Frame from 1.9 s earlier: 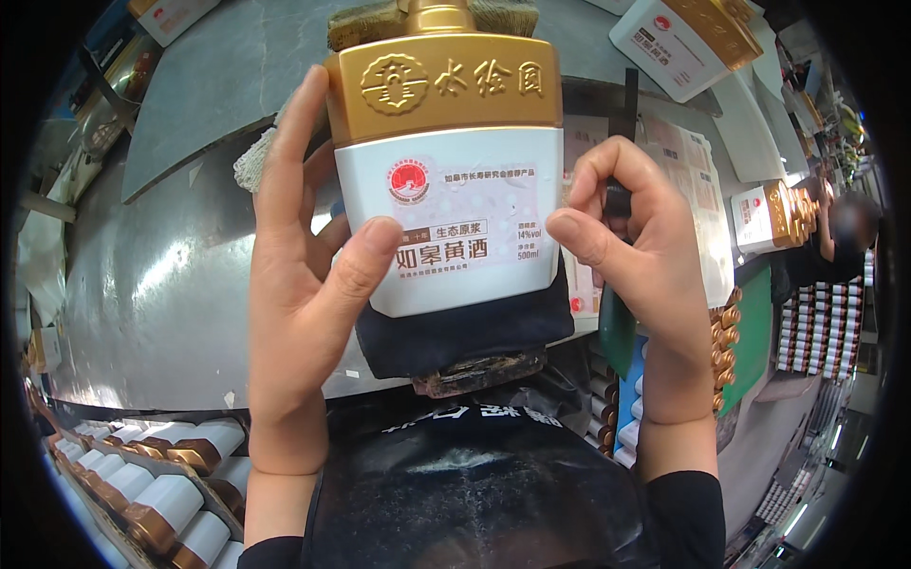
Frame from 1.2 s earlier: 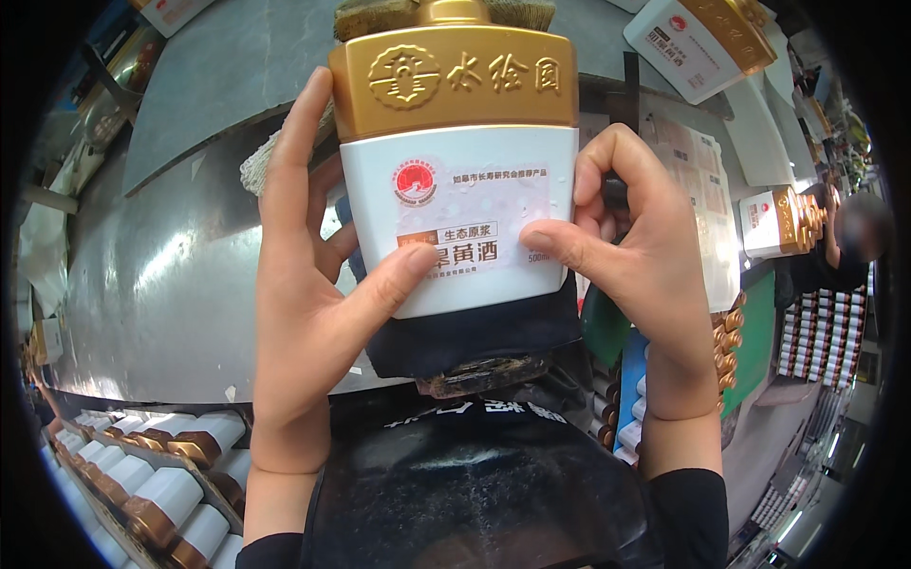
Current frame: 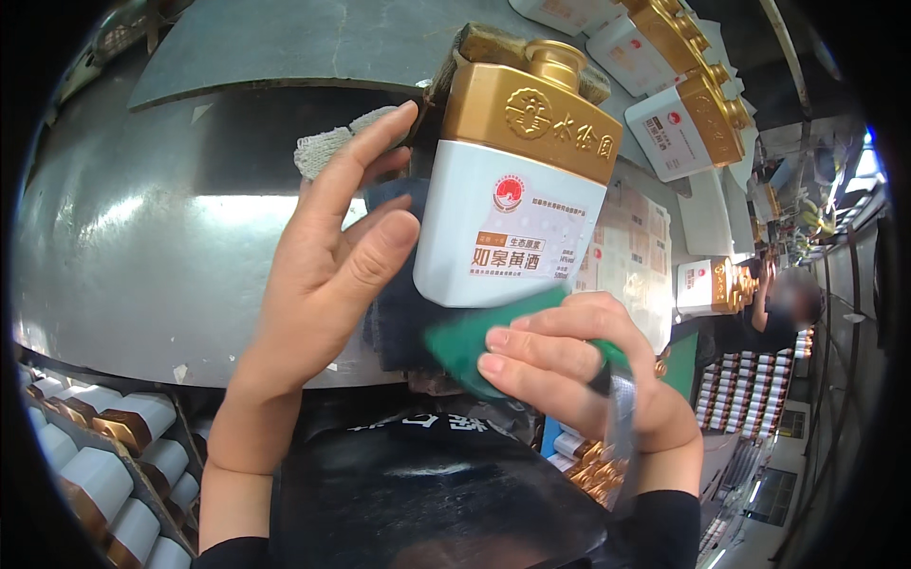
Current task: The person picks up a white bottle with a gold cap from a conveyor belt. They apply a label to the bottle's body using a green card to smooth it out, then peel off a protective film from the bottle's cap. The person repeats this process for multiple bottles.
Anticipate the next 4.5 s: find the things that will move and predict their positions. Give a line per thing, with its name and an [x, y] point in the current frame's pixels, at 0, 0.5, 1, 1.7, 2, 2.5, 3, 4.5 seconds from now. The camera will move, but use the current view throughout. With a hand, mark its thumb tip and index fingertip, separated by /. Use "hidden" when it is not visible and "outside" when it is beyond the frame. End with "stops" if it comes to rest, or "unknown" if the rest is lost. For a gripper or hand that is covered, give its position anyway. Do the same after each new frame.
white bottle with gold top: [520, 185] [527, 182] [522, 185] [543, 177] [510, 181] [470, 183] [458, 172] [521, 177]
green scraper card with metal strip: [481, 339] [547, 287] [538, 324] [530, 286] [639, 312] [613, 280] [610, 372] [650, 130]
clear label with red logo: [524, 232] [524, 224] [525, 228] [527, 216] [379, 217] [315, 259] [288, 224] [551, 222]
left hand: [409, 215]/[399, 122] [437, 225]/[421, 116] [436, 212]/[427, 123] [315, 171]/[330, 114] [287, 131]/[299, 85] [269, 106]/[276, 71] [273, 78]/[267, 46] [552, 23]/[508, 55]
right hand: [520, 327]/[506, 329] [574, 320]/[568, 305] [575, 323]/[560, 309] [534, 319]/[546, 306] [644, 311]/[641, 303] [613, 238]/[609, 215] [613, 339]/[615, 303] [609, 124]/[589, 77]

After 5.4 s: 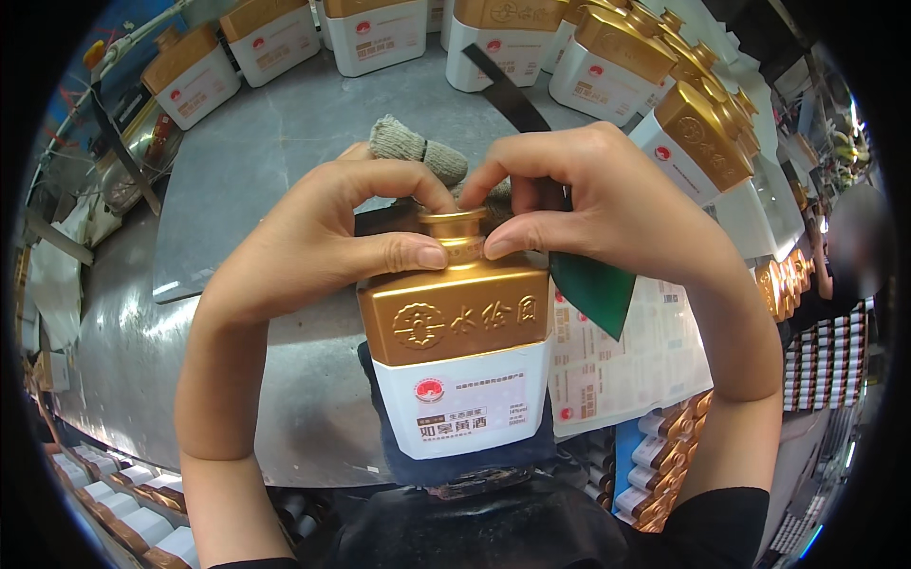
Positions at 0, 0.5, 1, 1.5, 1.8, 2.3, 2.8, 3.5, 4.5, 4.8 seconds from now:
white bottle with gold top: [458, 351] [455, 352] [457, 353] [455, 350] [451, 348] [457, 345] [465, 366] [398, 336] [200, 99] [195, 96]
green scraper card with metal strip: [591, 284] [588, 284] [593, 280] [596, 275] [593, 274] [656, 382] [645, 415] [667, 468] [700, 362] hidden
clear label with red logo: [470, 404] [469, 405] [471, 404] [465, 405] [459, 399] [448, 394] [414, 402] [380, 362] [207, 116] [204, 114]
left hand: [448, 274]/[429, 225] [442, 279]/[422, 231] [442, 275]/[436, 230] [436, 270]/[432, 234] [433, 275]/[434, 230] [384, 279]/[395, 238] [413, 328]/[408, 244] [368, 183]/[370, 180] [197, 40]/[177, 43] [40, 305]/[25, 274]
right hand: [496, 244]/[491, 208] [478, 252]/[489, 209] [483, 252]/[487, 210] [490, 249]/[482, 214] [485, 238]/[478, 204] [627, 312]/[612, 294] [629, 354]/[615, 338] [683, 412]/[672, 400] [687, 329]/[677, 324] [647, 306]/[630, 302]

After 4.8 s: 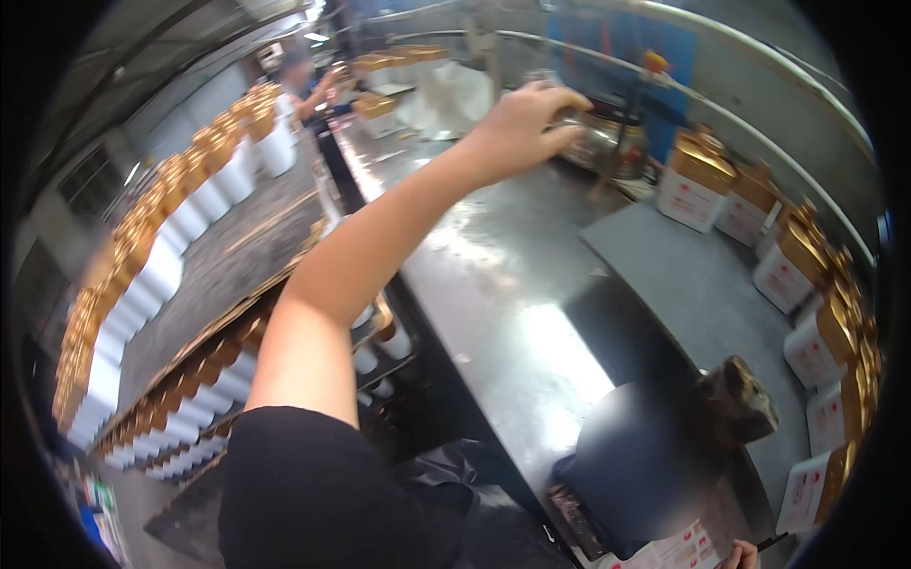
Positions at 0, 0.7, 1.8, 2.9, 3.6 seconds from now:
white bottle with gold top: hidden [169, 256] [667, 433] [676, 444] [696, 460]
clear label with barcode: hidden hidden hidden outside [721, 532]
left hand: [580, 134]/[579, 105] [173, 245]/[136, 261] [669, 393]/[670, 387] [672, 390]/[685, 350] [623, 435]/[657, 432]
right hand: [731, 547]/[727, 538] [710, 568]/[709, 558] outside outside outside/[712, 555]

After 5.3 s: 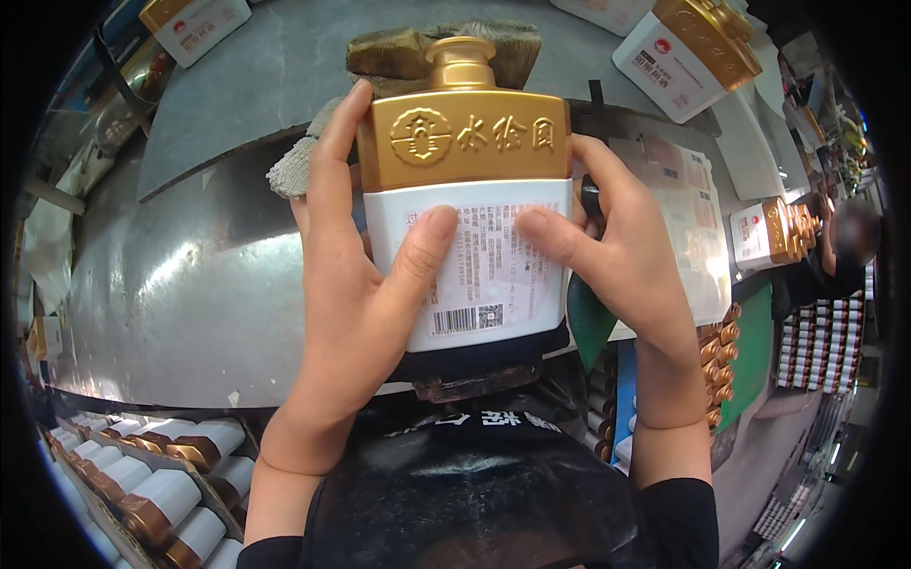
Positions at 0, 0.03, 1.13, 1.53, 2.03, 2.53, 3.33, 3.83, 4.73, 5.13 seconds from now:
white bottle with gold top: [467, 211] [466, 211] [467, 213] [467, 210] [470, 213] [465, 209] [447, 217] [462, 218] [446, 217] [462, 214]
green scraper card with metal strip: [588, 316] [587, 316] [596, 329] [586, 324] [600, 337] [603, 358] [417, 371] [576, 210] [377, 363] [536, 324]
left hand: [427, 211]/[358, 100] [426, 210]/[357, 101] [448, 225]/[357, 102] [428, 212]/[357, 102] [418, 243]/[349, 125] [463, 317]/[356, 153] [347, 278]/[344, 199] [341, 263]/[352, 199] [340, 266]/[352, 207] [432, 354]/[372, 220]
right hand: [522, 223]/[544, 161] [522, 220]/[544, 161] [526, 251]/[557, 142] [521, 238]/[548, 149] [536, 242]/[556, 156] [546, 270]/[563, 165] [486, 309]/[466, 294] [614, 251]/[598, 243] [449, 350]/[406, 356] [574, 365]/[540, 363]

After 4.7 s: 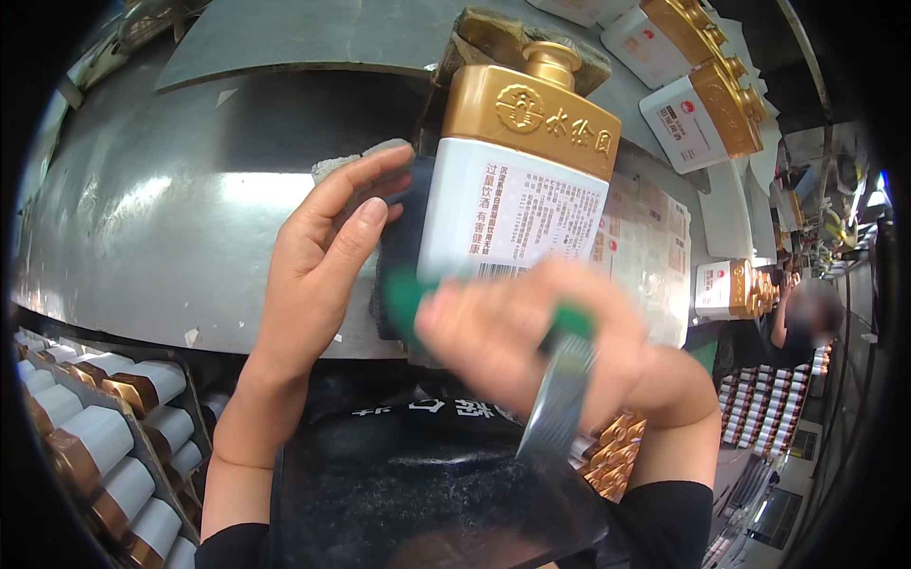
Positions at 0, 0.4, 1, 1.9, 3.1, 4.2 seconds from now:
white bottle with gold top: [520, 176] [514, 183] [528, 206] [499, 174] [484, 172] [505, 177]
green scraper card with metal strip: [413, 302] [553, 296] [605, 340] [613, 245] [623, 219] [576, 319]
clear label with red logo: hidden hidden hidden hidden [597, 197] [525, 220]
left hand: [382, 203]/[399, 155] [445, 313]/[403, 176] [487, 273]/[467, 130] [444, 306]/[382, 158] [421, 311]/[323, 139] [489, 214]/[461, 84]
right hand: [481, 302]/[458, 292] [575, 341]/[558, 327] [604, 265]/[590, 224] [598, 177]/[603, 116] [602, 188]/[607, 177] [559, 219]/[570, 223]

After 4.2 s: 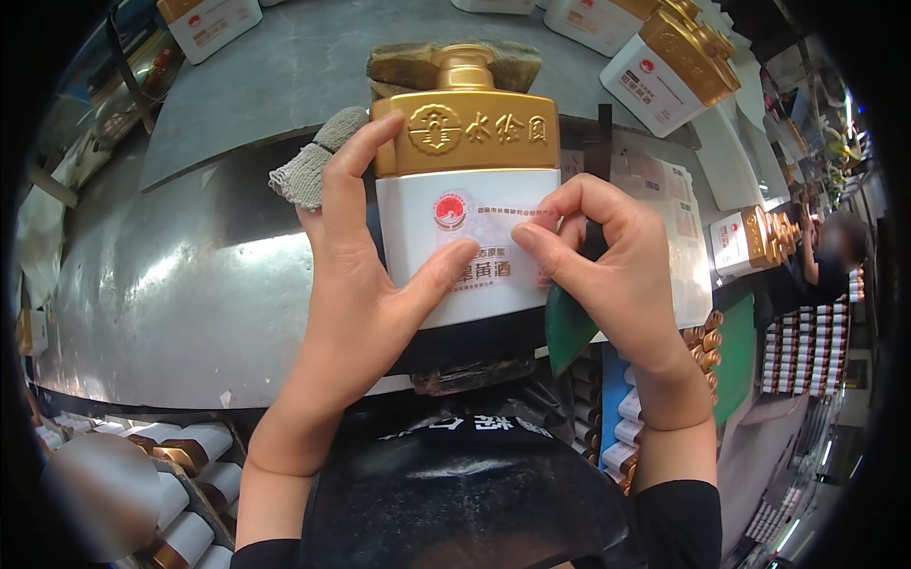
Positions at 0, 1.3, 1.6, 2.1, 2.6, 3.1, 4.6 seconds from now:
green scraper card with metal strip: [567, 327] [577, 319] [574, 325] [587, 323] [563, 430] [539, 451] [523, 460]
left hand: [454, 244]/[393, 126] [450, 214]/[363, 115] [461, 254]/[365, 118] [455, 245]/[364, 120] [426, 236]/[355, 119] [424, 232]/[367, 122] [446, 233]/[372, 110]
right hand: [529, 230]/[544, 231] [519, 242]/[541, 162] [515, 257]/[539, 164] [522, 260]/[539, 163] [569, 352]/[531, 322] [509, 373]/[479, 362] [517, 383]/[486, 351]

